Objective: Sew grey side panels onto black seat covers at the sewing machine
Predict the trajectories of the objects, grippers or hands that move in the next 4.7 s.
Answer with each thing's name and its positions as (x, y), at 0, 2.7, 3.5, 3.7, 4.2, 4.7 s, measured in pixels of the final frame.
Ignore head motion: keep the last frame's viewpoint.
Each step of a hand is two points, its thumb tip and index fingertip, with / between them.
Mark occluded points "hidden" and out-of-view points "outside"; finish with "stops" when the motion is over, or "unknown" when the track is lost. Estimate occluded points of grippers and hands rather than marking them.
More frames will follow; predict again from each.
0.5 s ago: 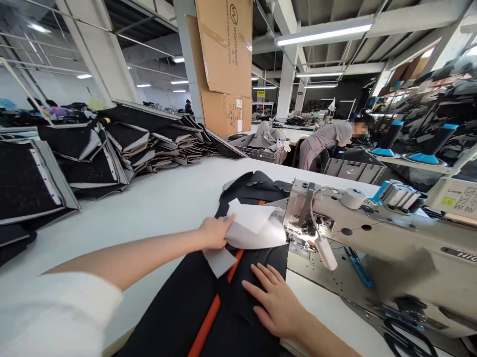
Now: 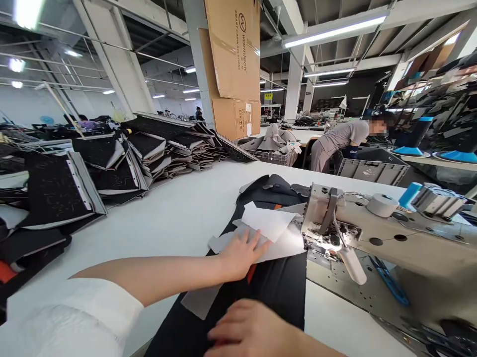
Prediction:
black seat cover with orange stripe: (250, 272) (261, 288) (251, 286) (250, 295) (260, 282) (262, 285)
grey side panel with white lining: (257, 236) (270, 253) (271, 249) (269, 251) (265, 255) (272, 252)
left hand: (245, 268)/(269, 243) (272, 306)/(259, 312) (288, 278)/(284, 286) (267, 240)/(267, 225) (286, 209)/(275, 216) (293, 260)/(301, 255)
right hand: (237, 343)/(216, 340) (277, 304)/(271, 321) (282, 249)/(278, 239) (281, 250)/(283, 242) (262, 257)/(263, 237) (272, 283)/(271, 276)

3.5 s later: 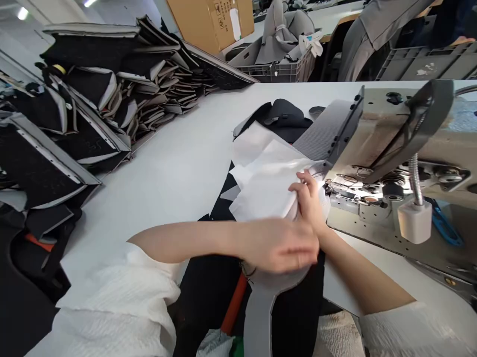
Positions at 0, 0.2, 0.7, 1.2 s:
black seat cover with orange stripe: (257, 253) (259, 254) (268, 247) (271, 243)
grey side panel with white lining: (279, 203) (278, 205) (272, 215) (281, 205)
left hand: (306, 249)/(300, 257) (275, 193)/(273, 174) (302, 151)/(284, 165) (307, 211)/(318, 203)
right hand: (294, 202)/(289, 191) (293, 204)/(295, 196) (269, 212)/(268, 189) (284, 241)/(282, 233)

